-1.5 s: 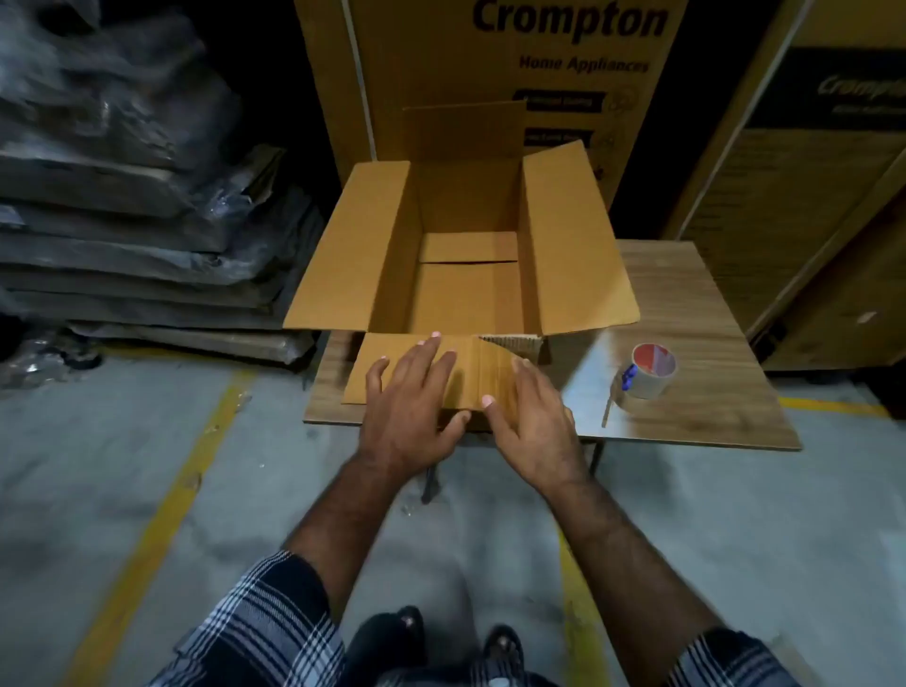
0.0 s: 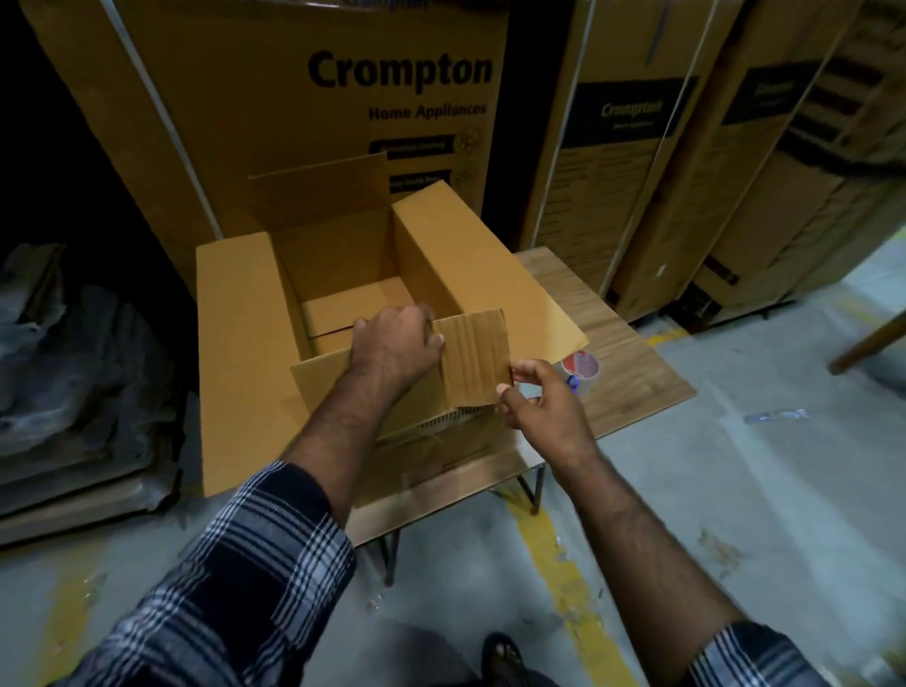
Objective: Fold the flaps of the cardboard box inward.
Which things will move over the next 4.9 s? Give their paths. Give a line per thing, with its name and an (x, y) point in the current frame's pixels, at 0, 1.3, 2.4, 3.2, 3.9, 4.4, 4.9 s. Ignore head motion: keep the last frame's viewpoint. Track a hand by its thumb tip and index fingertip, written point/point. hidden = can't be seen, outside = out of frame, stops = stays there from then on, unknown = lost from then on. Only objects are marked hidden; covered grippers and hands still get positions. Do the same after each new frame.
brown cardboard box: (371, 326) (408, 318) (412, 319) (420, 317) (419, 320) (396, 319) (383, 312)
left hand: (442, 330)/(432, 321) (499, 374)/(470, 381) (488, 391)/(469, 398) (473, 423)/(460, 404) (455, 399)/(446, 379) (451, 378)/(416, 317) (455, 414)/(445, 348)
right hand: (498, 384)/(509, 362) (487, 355)/(477, 338) (470, 365)/(446, 372) (469, 366)/(428, 370) (480, 353)/(461, 337) (502, 370)/(495, 354) (464, 452)/(457, 394)

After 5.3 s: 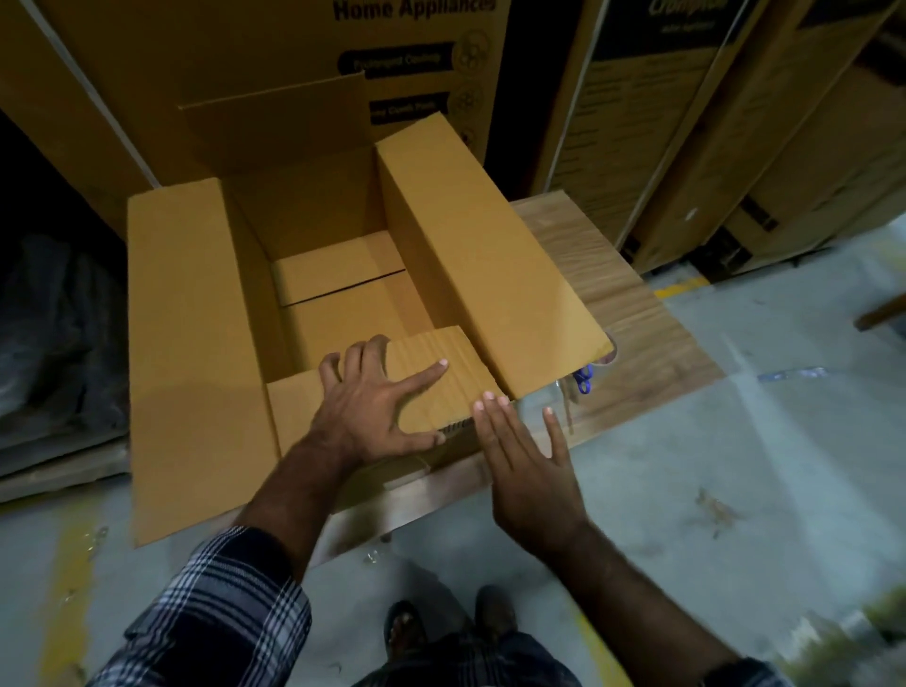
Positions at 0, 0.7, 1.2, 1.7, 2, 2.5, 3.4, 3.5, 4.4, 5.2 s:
roll of clear tape: (602, 360) (602, 360) (602, 360) (602, 360) (602, 360) (602, 360) (602, 360) (602, 360) (599, 348) (639, 405)
small blue-handled scissors: (583, 378) (583, 378) (583, 378) (583, 378) (583, 378) (583, 378) (583, 378) (583, 378) (583, 378) (675, 403)
left hand: (446, 432)/(442, 355) (444, 434)/(440, 357) (443, 434)/(441, 358) (445, 434)/(439, 357) (444, 433)/(439, 355) (423, 442)/(411, 403) (599, 424)/(595, 413) (629, 421)/(623, 409) (609, 397)/(593, 387) (635, 402)/(601, 368)
right hand: (511, 475)/(491, 404) (521, 477)/(497, 406) (476, 490)/(444, 419) (469, 507)/(452, 423) (517, 481)/(493, 405) (469, 475)/(467, 415) (630, 432)/(634, 405) (660, 425)/(660, 403) (612, 384)/(594, 363) (652, 425)/(655, 406)

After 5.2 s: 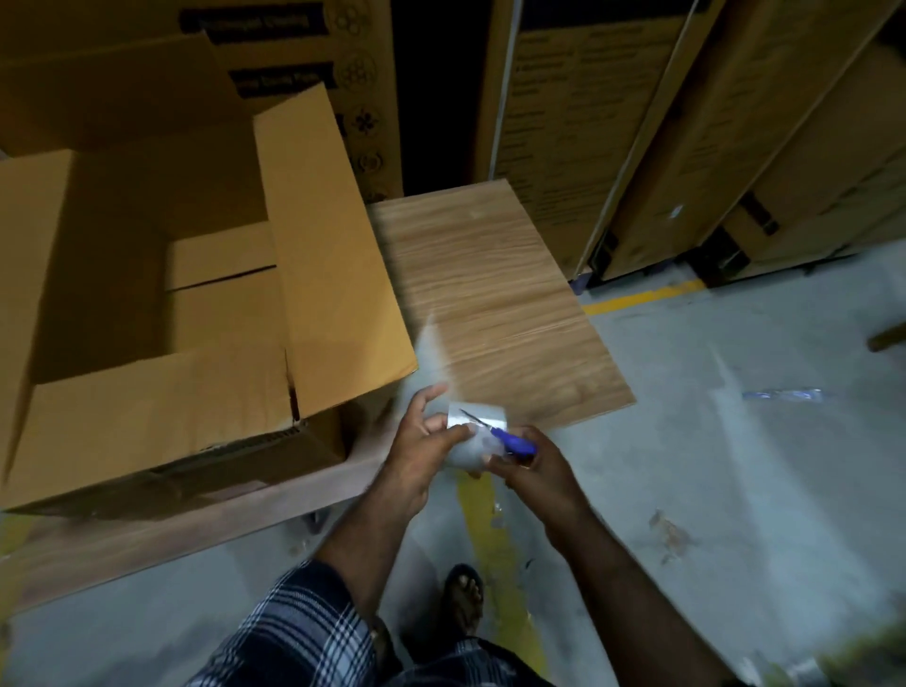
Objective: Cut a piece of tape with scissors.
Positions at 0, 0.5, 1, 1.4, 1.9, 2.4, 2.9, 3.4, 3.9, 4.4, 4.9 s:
roll of clear tape: (476, 435) (435, 481) (373, 566) (391, 550) (447, 505) (465, 500) (455, 512) (448, 512) (453, 508) (443, 539) (444, 520)
small blue-handled scissors: (505, 438) (481, 480) (439, 518) (506, 464) (492, 392) (502, 389) stops
left hand: (474, 430)/(451, 388) (449, 474)/(445, 440) (403, 532)/(409, 508) (425, 500)/(410, 502) (463, 459)/(453, 462) (475, 456)/(469, 458) (481, 466)/(461, 468) (464, 464)/(455, 464) (485, 478)/(451, 451) (456, 480)/(435, 498) (454, 480)/(441, 486)
right hand: (480, 460)/(495, 438) (488, 483)/(481, 452) (452, 519)/(438, 471) (513, 473)/(506, 443) (507, 416)/(500, 409) (469, 453)/(459, 432) (471, 442)/(473, 443) (466, 435)/(465, 430) (458, 440)/(461, 442) (445, 425)/(450, 425) (441, 416)/(446, 396)

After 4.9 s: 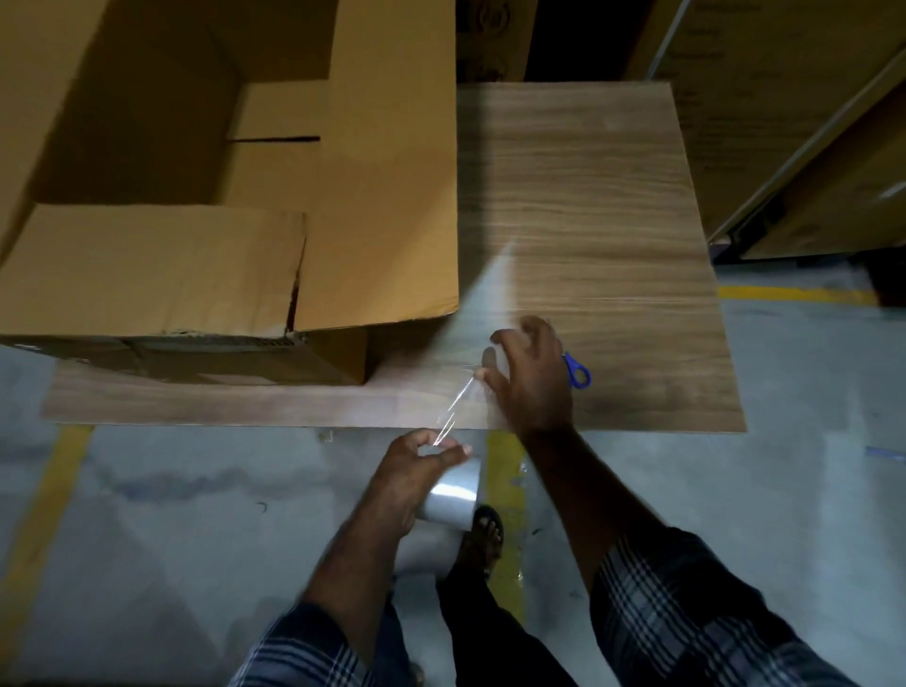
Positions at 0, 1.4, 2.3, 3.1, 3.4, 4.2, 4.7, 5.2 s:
roll of clear tape: (449, 490) (450, 485) (436, 512) (436, 511) (433, 512) (422, 543) (309, 578) (247, 586)
small blue-handled scissors: (572, 368) (557, 376) (513, 506) (492, 482) (479, 478) (458, 491) (335, 571) (254, 636)
left hand: (475, 450)/(459, 449) (479, 467)/(456, 446) (465, 488)/(462, 479) (467, 483)/(469, 482) (469, 472)/(467, 474) (452, 510)/(453, 510) (300, 577)/(317, 580) (184, 639)/(210, 643)
right hand: (484, 370)/(497, 348) (571, 391)/(574, 378) (512, 513)/(511, 509) (499, 494)/(486, 482) (487, 488)/(475, 481) (470, 493)/(459, 497) (344, 598)/(330, 555) (233, 656)/(258, 619)

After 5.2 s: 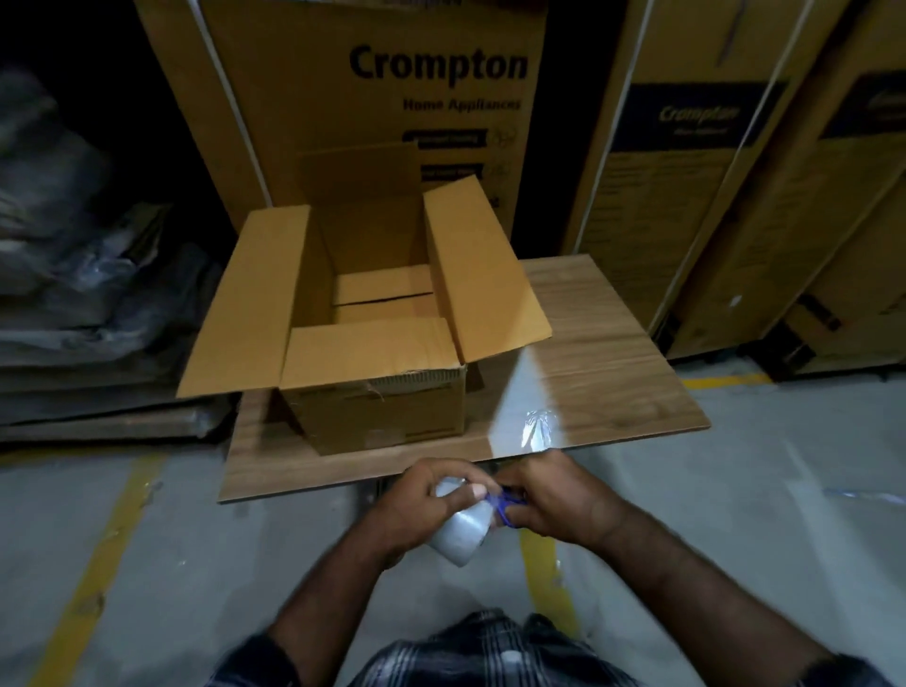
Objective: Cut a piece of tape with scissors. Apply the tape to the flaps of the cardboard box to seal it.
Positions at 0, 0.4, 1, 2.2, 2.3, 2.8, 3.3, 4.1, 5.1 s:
roll of clear tape: (460, 524) (479, 517) (507, 480) (570, 364) stops
small blue-handled scissors: (501, 504) (521, 509) (553, 454) (549, 348) stops
cut strip of clear tape: (535, 431) (535, 431) (535, 431) (546, 426) (548, 418) (559, 408) (450, 389) (424, 381) (422, 379)
left hand: (482, 485)/(493, 489) (511, 482)/(504, 429) (521, 432)/(530, 414) (535, 452)/(531, 459) (545, 438)/(536, 446) (549, 412)/(543, 409) (415, 403)/(419, 385) (391, 391)/(379, 382) (389, 388)/(380, 384)
right hand: (497, 510)/(500, 495) (520, 518)/(527, 500) (590, 434)/(574, 416) (575, 375)/(577, 368) (584, 379)/(584, 382) (570, 429)/(546, 395) (483, 388)/(485, 382) (465, 382)/(468, 374) (460, 375)/(471, 372)

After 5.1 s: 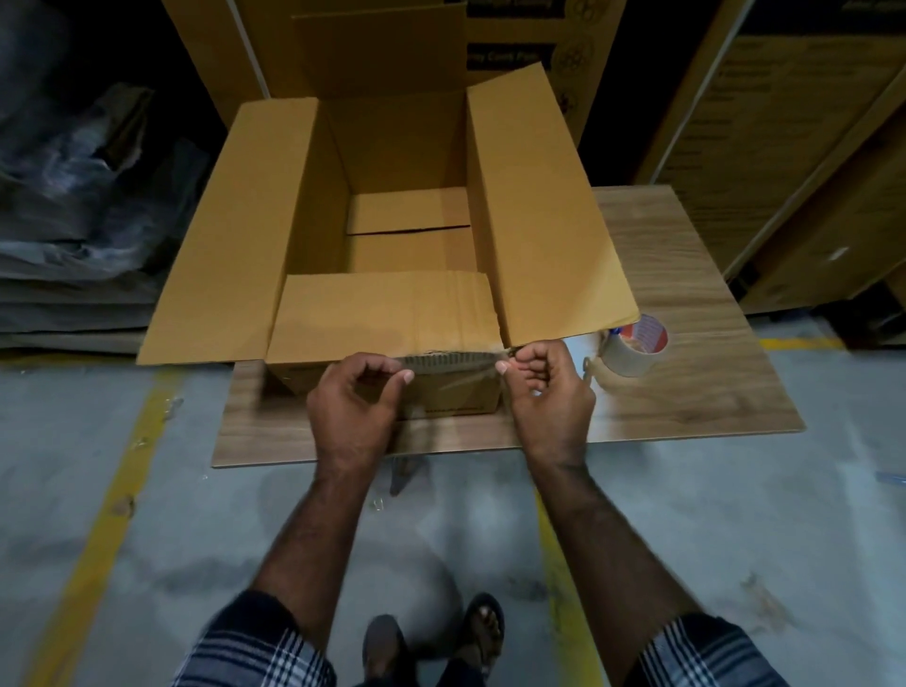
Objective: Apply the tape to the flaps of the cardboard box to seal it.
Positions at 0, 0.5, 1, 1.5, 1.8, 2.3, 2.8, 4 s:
left hand: (408, 372)/(396, 365) (405, 369)/(392, 365) (403, 356)/(388, 355) (435, 394)/(420, 413) (441, 373)/(442, 381) (417, 363)/(418, 368) (436, 389)/(435, 396) (406, 423)/(425, 353)
right hand: (504, 360)/(520, 359) (500, 357)/(517, 358) (502, 351)/(526, 362) (485, 384)/(497, 401) (453, 374)/(451, 383) (488, 366)/(483, 373) (494, 385)/(486, 386) (452, 398)/(455, 345)

